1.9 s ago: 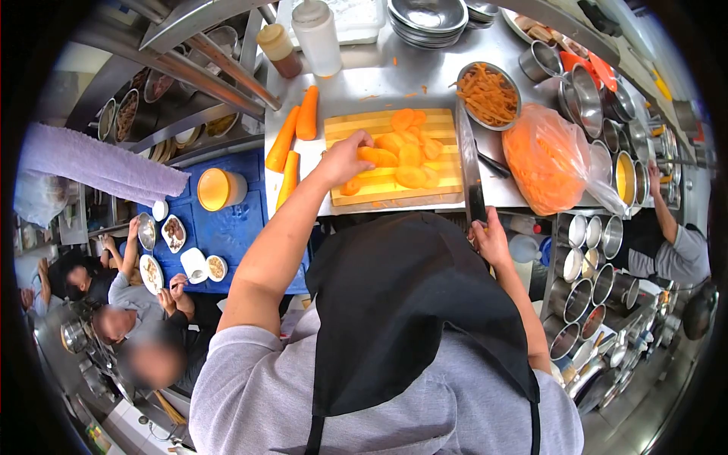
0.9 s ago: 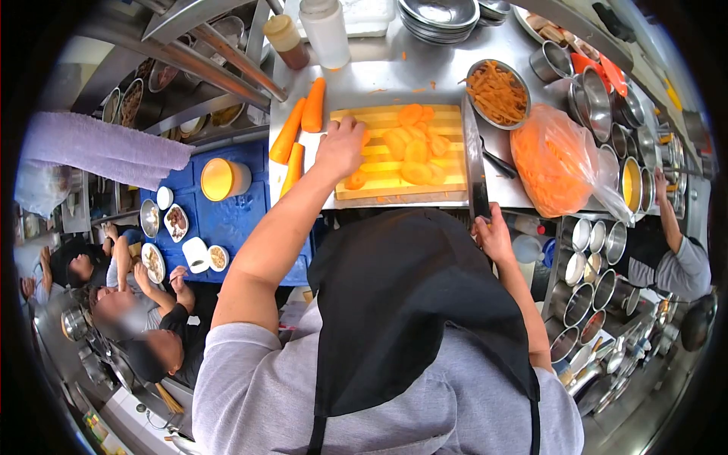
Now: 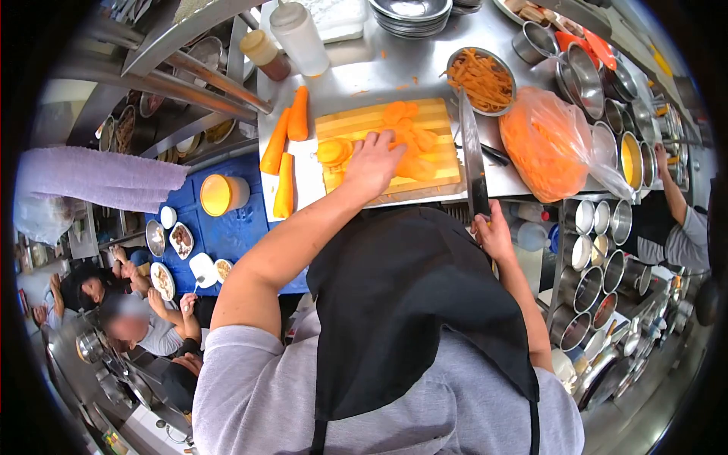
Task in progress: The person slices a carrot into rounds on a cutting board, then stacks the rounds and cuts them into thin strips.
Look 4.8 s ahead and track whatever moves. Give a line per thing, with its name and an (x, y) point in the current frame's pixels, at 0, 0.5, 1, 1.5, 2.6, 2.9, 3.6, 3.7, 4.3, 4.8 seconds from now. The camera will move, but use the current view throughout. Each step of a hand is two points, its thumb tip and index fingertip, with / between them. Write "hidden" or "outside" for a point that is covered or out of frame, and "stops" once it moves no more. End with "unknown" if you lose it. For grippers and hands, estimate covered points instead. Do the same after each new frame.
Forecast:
large knife with yellow handle: (475, 176) (476, 176) (475, 173) (480, 177) (466, 170) (469, 163) (470, 135) (448, 135) (460, 126) (462, 140)
stack of carrot rounds: (390, 143) (378, 141) (378, 145) (366, 147) (347, 115) (341, 119) (327, 127) stops
left hand: (390, 174)/(404, 146) (386, 176)/(396, 160) (424, 170)/(426, 160) (366, 158)/(387, 143) (339, 127)/(341, 107) (335, 119)/(337, 117) (234, 260)/(228, 250) (245, 282)/(242, 276) (289, 283)/(286, 278) (255, 272)/(270, 265)
right hand: (477, 217)/(479, 206) (477, 215)/(480, 205) (476, 215)/(479, 205) (479, 221)/(483, 211) (471, 212)/(474, 203) (468, 199)/(478, 177) (467, 164)/(471, 163) (449, 170)/(456, 184) (459, 166)/(466, 170) (456, 179)/(462, 170)

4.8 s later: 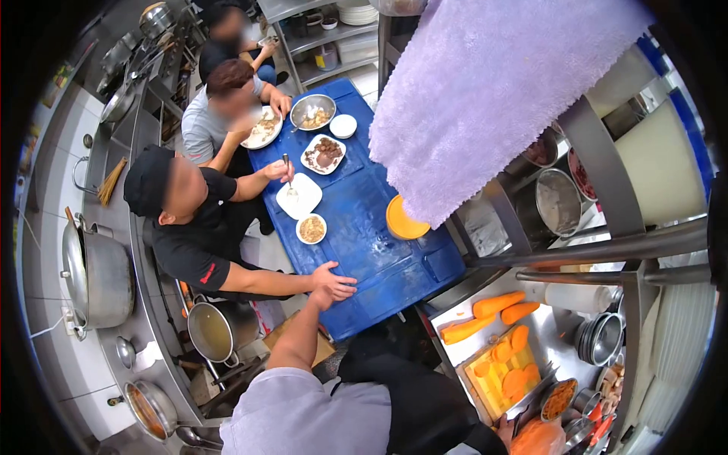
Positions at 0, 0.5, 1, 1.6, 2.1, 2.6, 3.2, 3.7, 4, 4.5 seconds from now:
large knife with yellow handle: (520, 407) (518, 408) (516, 410) (510, 421) (506, 418) stops
stack of carrot rounds: (512, 382) (512, 382) (512, 382) (512, 382) (512, 382) (517, 380) (516, 388) (514, 393) (513, 395) (534, 368)
left hand: (342, 285)/(348, 290) (360, 283)/(360, 281) (343, 175)/(352, 181) (508, 374)/(516, 369) (528, 388)/(536, 382) (520, 383)/(536, 376) (507, 384)/(524, 386) (508, 386)/(516, 391) (503, 388)/(512, 387) (524, 358)/(533, 348)
right hand: (494, 417)/(497, 414) (502, 414)/(504, 414) (500, 419)/(501, 421) (497, 427)/(507, 425) (491, 428)/(503, 424) stops

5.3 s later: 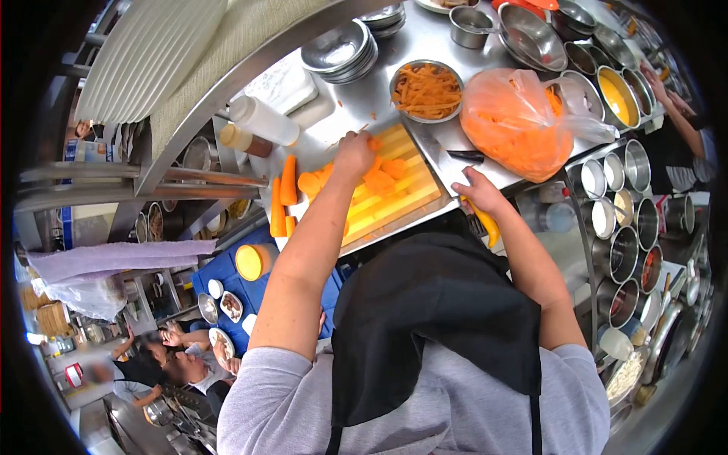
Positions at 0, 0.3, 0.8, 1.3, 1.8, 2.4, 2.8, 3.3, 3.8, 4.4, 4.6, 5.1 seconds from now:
bunch of small carrot rounds: (371, 144) (366, 140) (368, 147) (348, 162) (343, 163) stops
row of overlapping carrot rounds: (379, 182) (379, 182) (379, 182) (379, 182) (379, 182) (382, 187) (380, 186) (387, 182) (387, 182) (375, 178) (375, 143) (373, 145)
left hand: (371, 150)/(368, 139) (368, 147)/(361, 133) (371, 155)/(366, 144) (377, 162)/(366, 148) (367, 161)/(366, 155) (381, 203)/(379, 184) (379, 203)/(380, 171) (385, 195)/(385, 170) (383, 191)/(382, 170) (371, 189)/(361, 175) (375, 154)/(366, 141) (404, 157)/(404, 152)

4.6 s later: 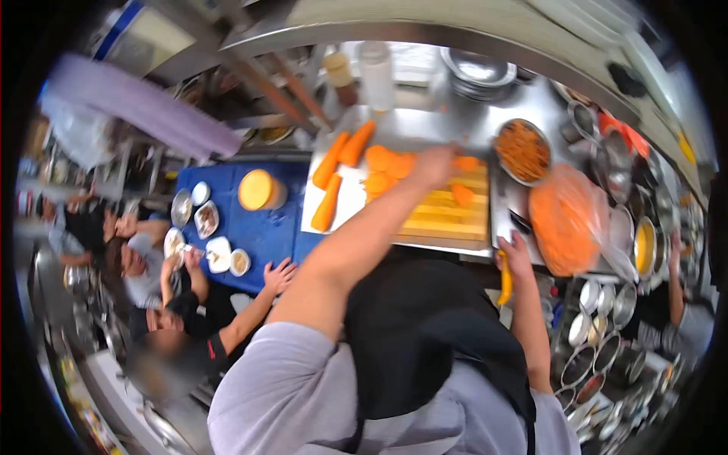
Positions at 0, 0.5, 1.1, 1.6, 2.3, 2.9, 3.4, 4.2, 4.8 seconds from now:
large knife with yellow handle: (502, 233) (505, 226) (504, 226) (507, 224) (502, 223) (504, 233) (499, 243) (484, 238) (487, 231)
small stack of carrot rounds: (462, 195) hidden hidden hidden hidden hidden (448, 218) stops
left hand: (456, 173)/(455, 157) (479, 192)/(480, 187) (475, 204)/(474, 202) (463, 218)/(462, 214) (464, 216)/(464, 213) (457, 219)/(461, 213) (442, 228)/(453, 212) (445, 227)/(444, 212) (448, 226)/(446, 211)
right hand: (499, 239)/(504, 233) (502, 236)/(504, 234) (505, 237)/(508, 234) (506, 236)/(511, 229) (504, 235)/(506, 230) (500, 246)/(502, 237) (511, 285)/(514, 276) (507, 272)/(508, 259) (509, 270)/(508, 253)

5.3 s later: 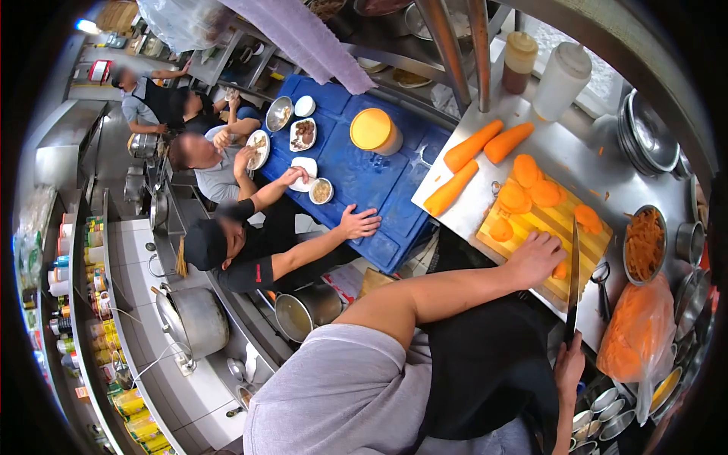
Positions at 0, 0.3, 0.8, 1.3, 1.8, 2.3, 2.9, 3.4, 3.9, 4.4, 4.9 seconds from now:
large knife with yellow handle: (572, 304) (568, 308) (569, 299) (567, 301) (577, 231) (582, 272) (576, 303) (576, 297) (585, 292) (573, 291) (571, 292)
left hand: (551, 266)/(559, 256) (552, 269)/(558, 262) (560, 278)/(567, 274) (557, 280)/(563, 273) (567, 314)/(581, 302) (436, 284)/(435, 265) (415, 263)/(433, 240) (477, 269)/(487, 255) (560, 285)/(571, 278) (553, 285)/(566, 279) (561, 285)/(566, 278)
right hand: (565, 346)/(576, 330) (558, 345)/(569, 334) (560, 346)/(566, 338) (555, 342)/(567, 327) (568, 337)/(577, 323) (569, 337)/(578, 326) (567, 348)/(582, 327) (567, 352)/(582, 331) (579, 342)/(593, 308) (569, 340)/(579, 319) (560, 336)/(573, 321)

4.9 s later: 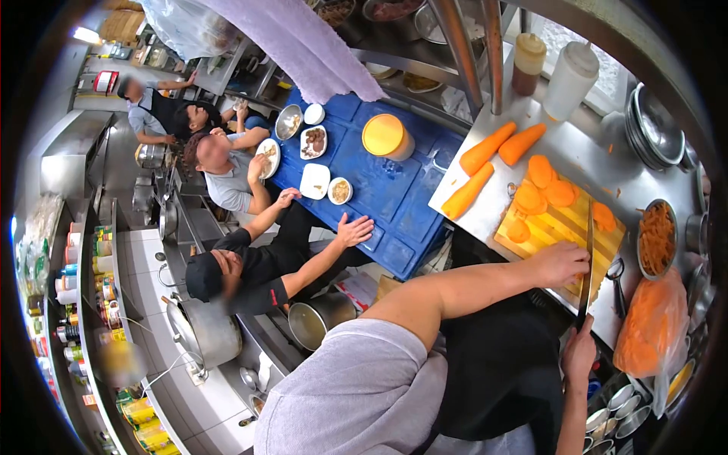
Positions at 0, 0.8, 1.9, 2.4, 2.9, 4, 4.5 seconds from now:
small stack of carrot rounds: (573, 276) (576, 273) (581, 272) (579, 271) (580, 270) (588, 268) (590, 269)
left hand: (575, 280)/(580, 273) (577, 272)/(583, 271) (579, 272)/(582, 271) (577, 270)/(581, 269) (575, 268)/(579, 268) (573, 269)/(578, 269) (611, 222)/(622, 220)
right hand: (577, 331)/(589, 315) (581, 337)/(587, 327) (584, 332)/(590, 320) (577, 330)/(583, 317) (579, 331)/(585, 320) (568, 325)/(577, 313) (568, 328)/(576, 321)

